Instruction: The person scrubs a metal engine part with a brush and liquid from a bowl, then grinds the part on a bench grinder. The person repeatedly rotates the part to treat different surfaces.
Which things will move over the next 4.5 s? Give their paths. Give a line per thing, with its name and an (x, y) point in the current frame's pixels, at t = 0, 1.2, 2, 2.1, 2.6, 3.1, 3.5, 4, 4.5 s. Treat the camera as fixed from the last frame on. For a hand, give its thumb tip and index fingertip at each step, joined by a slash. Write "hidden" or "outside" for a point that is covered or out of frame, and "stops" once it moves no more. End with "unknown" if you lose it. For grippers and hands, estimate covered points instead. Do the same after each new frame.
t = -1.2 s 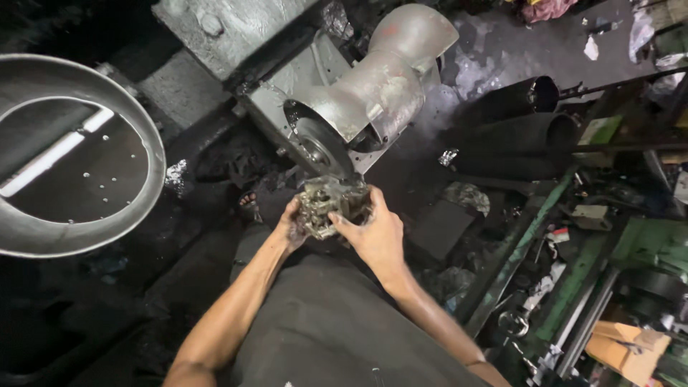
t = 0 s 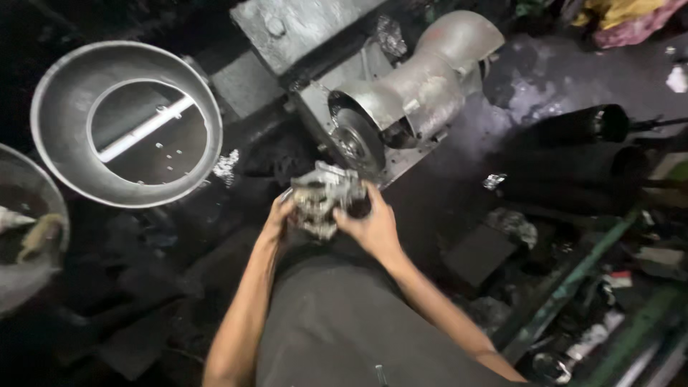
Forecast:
metal engine cylinder head: (326, 200) (384, 203) (397, 220) (393, 210) (357, 195) (354, 220) (399, 229) (393, 201) (408, 204)
left hand: (300, 192)/(318, 175) (361, 191)/(390, 179) (375, 239)/(397, 187) (374, 217)/(391, 183) (336, 176)/(361, 174) (323, 214)/(314, 185) (380, 235)/(378, 204) (375, 195)/(372, 181) (391, 211)/(387, 186)
right hand: (334, 213)/(355, 182) (385, 212)/(404, 178) (404, 241)/(433, 204) (397, 224)/(428, 192) (358, 184)/(383, 161) (363, 229)/(372, 192) (402, 222)/(393, 174) (424, 175)/(401, 171) (445, 190)/(425, 170)

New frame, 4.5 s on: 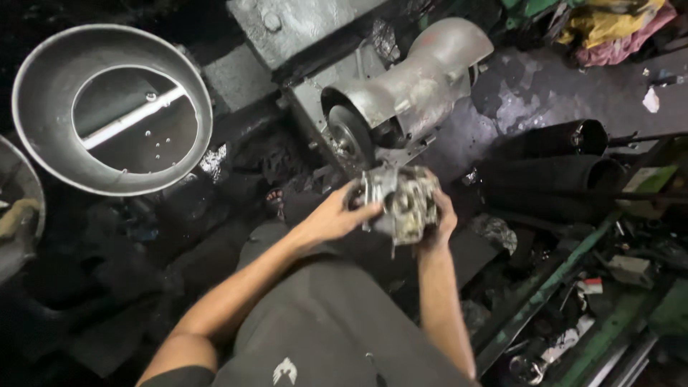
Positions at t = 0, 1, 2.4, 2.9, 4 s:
metal engine cylinder head: (399, 203) (388, 200) (390, 201) (391, 213) (385, 223)
left hand: (383, 209)/(379, 185) (374, 198)/(384, 176) (377, 209)/(370, 170) (383, 234)/(374, 182) (364, 264)/(366, 208)
right hand: (436, 192)/(417, 171) (423, 185)/(411, 170) (426, 186)/(403, 182) (425, 199)/(398, 190) (383, 258)/(451, 214)

